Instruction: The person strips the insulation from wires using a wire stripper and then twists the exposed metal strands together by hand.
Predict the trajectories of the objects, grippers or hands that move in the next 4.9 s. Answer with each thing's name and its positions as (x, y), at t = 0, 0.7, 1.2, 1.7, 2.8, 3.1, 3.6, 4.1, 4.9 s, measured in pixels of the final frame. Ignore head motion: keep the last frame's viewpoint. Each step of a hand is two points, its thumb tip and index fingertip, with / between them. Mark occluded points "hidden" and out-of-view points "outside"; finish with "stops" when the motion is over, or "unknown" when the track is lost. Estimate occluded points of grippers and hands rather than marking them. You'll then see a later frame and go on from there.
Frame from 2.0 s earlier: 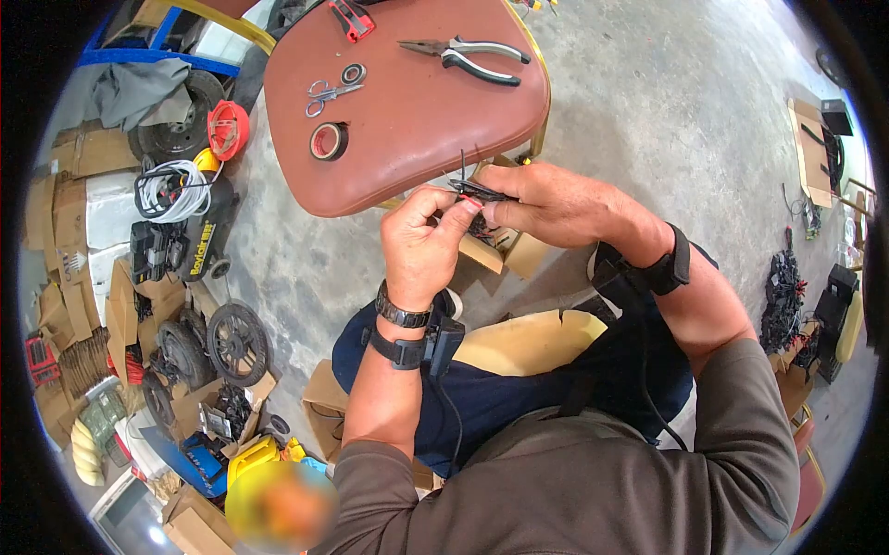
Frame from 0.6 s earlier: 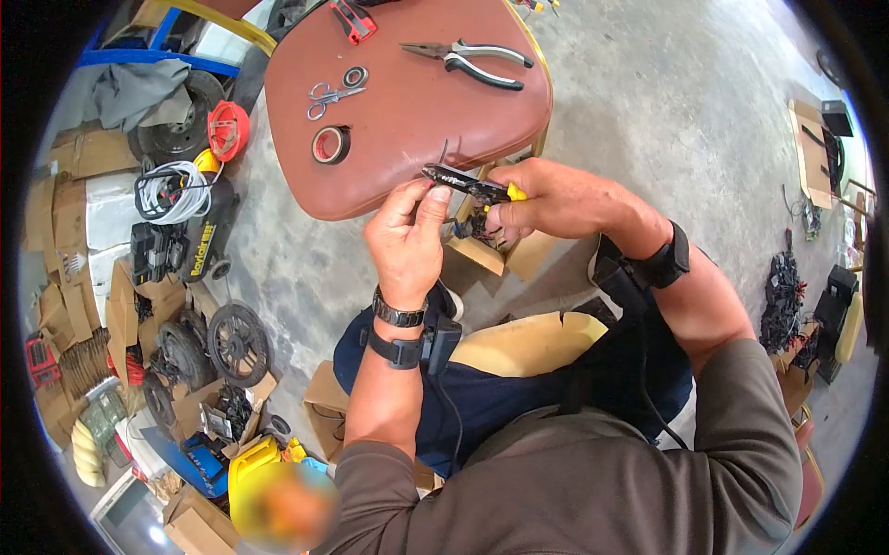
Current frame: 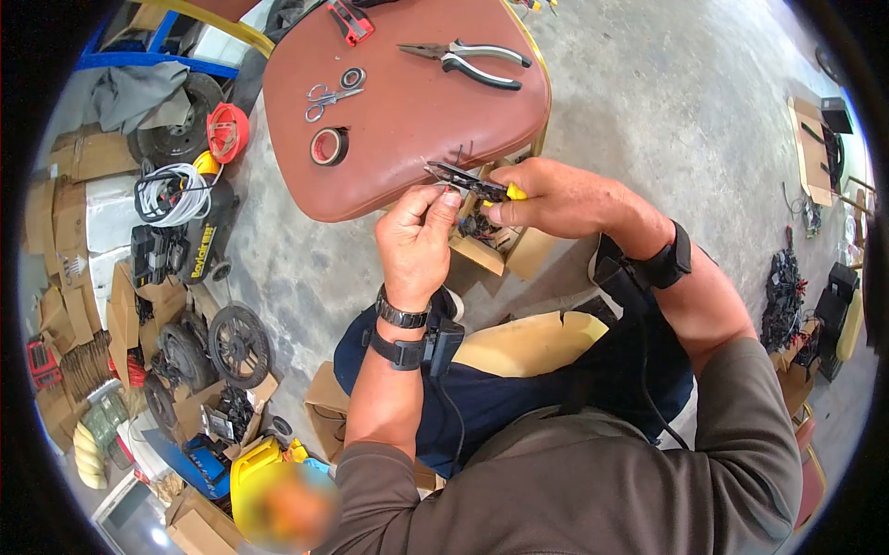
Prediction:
yellow-handled wire stripper: (486, 190) (486, 193) (486, 207) (485, 208) (513, 233) (516, 243) (536, 214) (560, 172) (531, 139)
black cable with blue connector and thin wires: (453, 191) (450, 192) (438, 198) (433, 205) (432, 224) (445, 242) (448, 237) (461, 230) (468, 213)
left hand: (451, 197)/(451, 191) (452, 197)/(452, 196) (459, 201)/(447, 210) (459, 201)/(445, 212) (454, 214)/(462, 221) (476, 239)/(481, 246) (475, 226)/(479, 236) (492, 236)/(485, 225) (467, 224)/(477, 207)
right hand: (495, 212)/(499, 205) (495, 219)/(495, 199) (485, 230)/(488, 205) (481, 231)/(493, 211) (532, 248)/(525, 234) (536, 248)/(527, 237) (583, 217)/(539, 202) (582, 188)/(553, 167) (513, 188)/(501, 159)

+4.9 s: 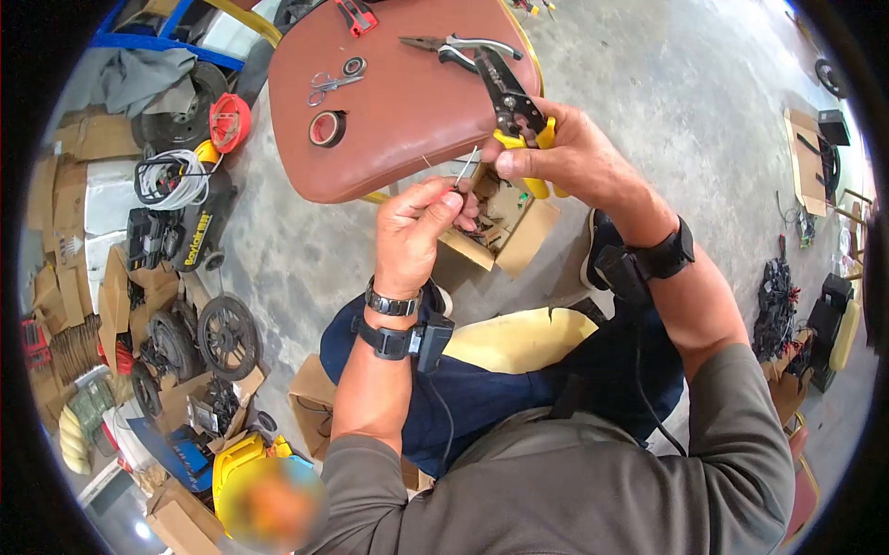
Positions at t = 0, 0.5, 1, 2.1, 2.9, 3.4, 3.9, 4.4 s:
yellow-handled wire stripper: (517, 117) (494, 117) (478, 134) (475, 159) (470, 169) (465, 163) (471, 163) (472, 166)
black cable with blue connector and thin wires: (456, 189) (465, 198) (427, 168) (421, 165) (430, 165) (436, 173) (433, 181) (434, 184)
left hand: (455, 198)/(465, 185) (470, 202)/(475, 193) (432, 175)/(425, 169) (426, 172)/(423, 165) (433, 173)/(427, 165) (440, 179)/(436, 170) (442, 183)/(430, 172) (441, 188)/(430, 168)
right hand: (498, 161)/(489, 136) (481, 160)/(470, 136) (473, 160)/(486, 158) (476, 184)/(485, 175) (476, 193)/(477, 180) (491, 177)/(463, 136) (498, 161)/(463, 120) (499, 164)/(461, 124)

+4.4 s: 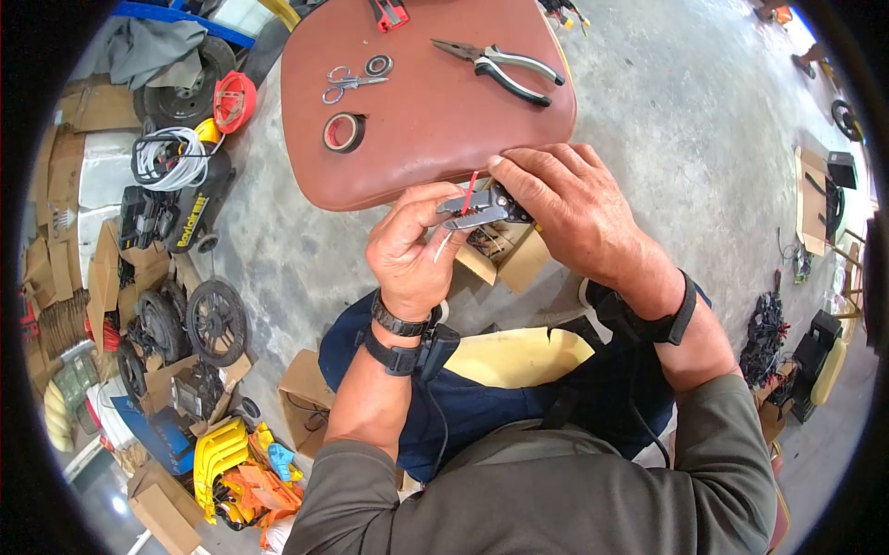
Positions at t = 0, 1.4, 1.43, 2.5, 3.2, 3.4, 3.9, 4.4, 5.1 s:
black cable with blue connector and thin wires: (463, 216) (462, 226) (462, 226) (467, 207) (458, 203) (450, 197) (455, 205) (453, 212) (461, 221)
left hand: (469, 221)/(461, 201) (470, 224)/(464, 210) (470, 223)/(464, 209) (473, 214)/(471, 198) (464, 207)/(456, 190) (460, 203)/(448, 186) (463, 209)/(464, 190) (470, 215)/(474, 202) (477, 224)/(487, 215)
right hand: (532, 203)/(500, 158) (533, 211)/(499, 168) (533, 211)/(499, 168) (541, 213)/(512, 179) (527, 211)/(514, 187) (521, 220)/(500, 179) (530, 211)/(498, 166) (526, 205)/(508, 178) (521, 197)/(495, 164)

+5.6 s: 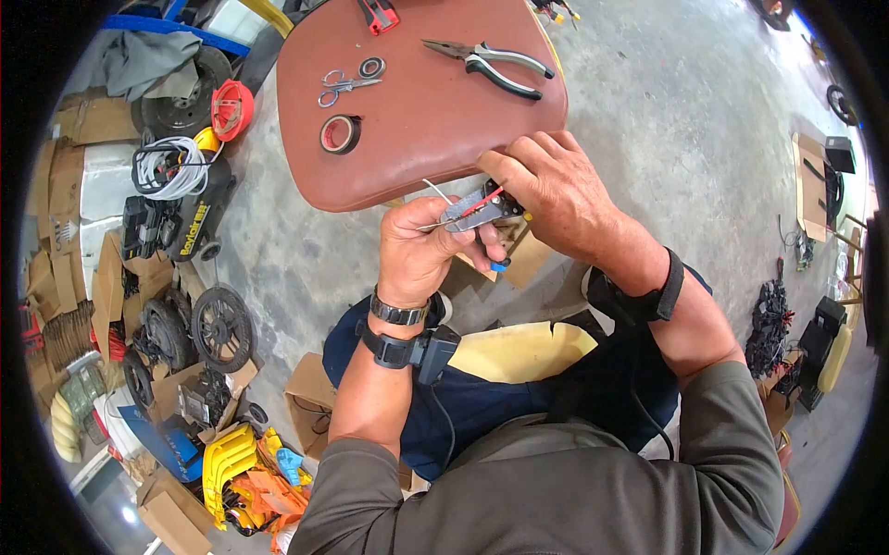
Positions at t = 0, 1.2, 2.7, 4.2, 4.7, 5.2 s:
black cable with blue connector and thin wires: (457, 222) (452, 206) (463, 192) (464, 197) (453, 210) (437, 224)
left hand: (468, 225)/(484, 218) (471, 212)/(465, 204) (472, 199)/(463, 194) (479, 199)/(473, 192) (484, 207)/(470, 212) (485, 203)/(474, 216)
right hand: (513, 188)/(493, 165) (522, 202)/(493, 167) (507, 220)/(506, 195) (508, 224)/(520, 205) (499, 225)/(512, 207) (493, 224)/(507, 208)

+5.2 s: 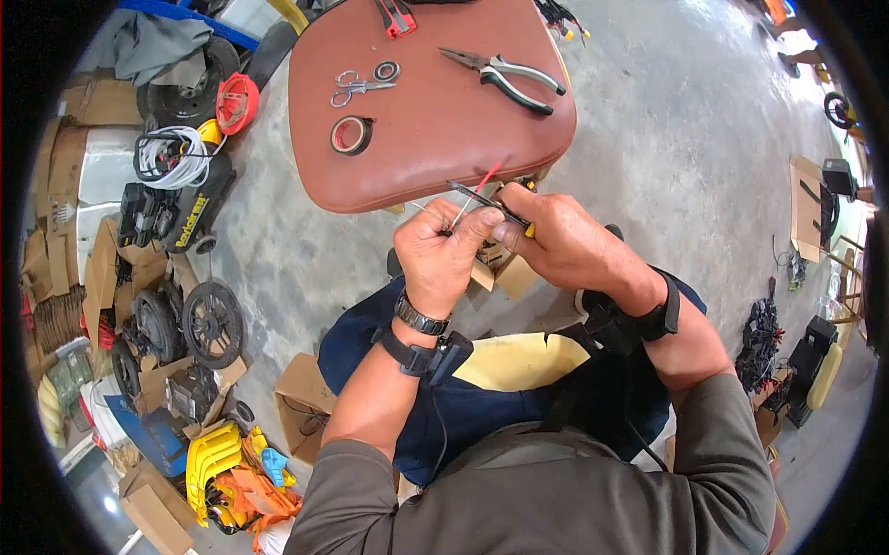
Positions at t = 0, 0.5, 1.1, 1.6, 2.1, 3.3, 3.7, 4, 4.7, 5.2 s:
yellow-handled wire stripper: (506, 212) (515, 210) (517, 201) (538, 200) (524, 241) (523, 230) (543, 213) (562, 187) (526, 190) (551, 141)
black cable with blue connector and thin wires: (447, 230) (455, 235) (460, 238) (424, 241) (467, 251) (473, 241) (470, 238) (472, 238) (484, 238) (500, 201)
left hand: (496, 213)/(483, 225) (503, 216)/(474, 246) (505, 218)/(469, 256) (465, 205)/(462, 226) (512, 240)/(518, 237) (514, 229)/(511, 237) (512, 227)/(510, 232) (515, 223)/(505, 204) (518, 228)/(518, 210) (504, 219)/(504, 204)
right hand: (500, 234)/(514, 218) (514, 234)/(525, 216) (526, 232)/(533, 215) (547, 236)/(550, 213) (553, 248)/(539, 234) (555, 239)/(547, 230) (589, 223)/(554, 212) (586, 202)/(566, 187) (524, 254)/(541, 219) (530, 177)/(529, 155)

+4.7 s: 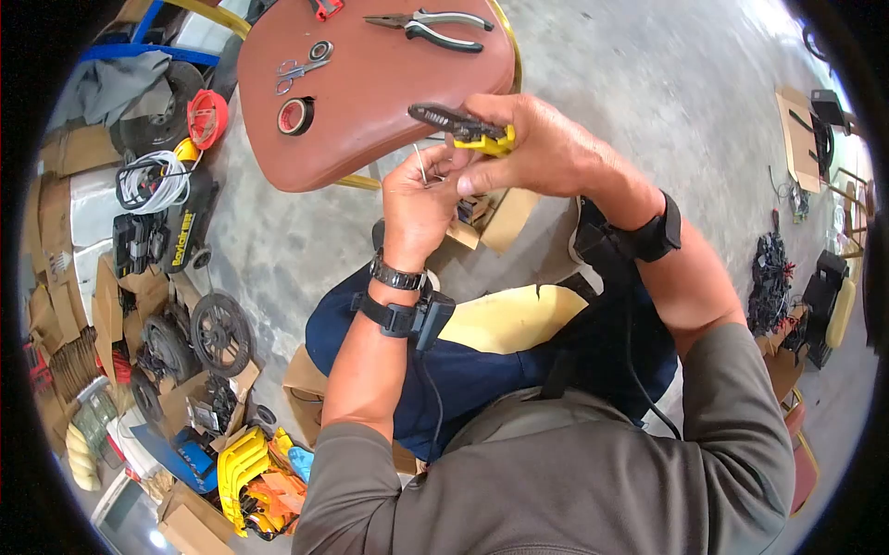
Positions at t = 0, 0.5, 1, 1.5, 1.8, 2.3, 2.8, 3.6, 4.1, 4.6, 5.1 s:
yellow-handled wire stripper: (475, 132) (492, 79) (425, 61) (367, 66) stops
black cable with blue connector and thin wires: (428, 183) (436, 142) (337, 134) (332, 118) (353, 109) (389, 98) (393, 111) (394, 111) (386, 104) stops
left hand: (468, 170)/(465, 151) (445, 160)/(446, 147) (342, 145)/(352, 133) (333, 127)/(336, 118) (358, 118)/(356, 111) (395, 110)/(388, 98) (398, 121)/(392, 112) (399, 121)/(397, 112) (391, 116)/(399, 109) (389, 112)/(404, 110) (389, 112)/(407, 110)
right hand: (465, 189)/(479, 150) (456, 109)/(455, 90) (405, 85)/(398, 48) (357, 84)/(353, 80) (375, 67)/(367, 64) (420, 50)/(403, 43) (410, 59)/(399, 51) (410, 58)/(403, 43) (413, 62)/(401, 45) (413, 63)/(400, 43) (402, 63)/(393, 54)

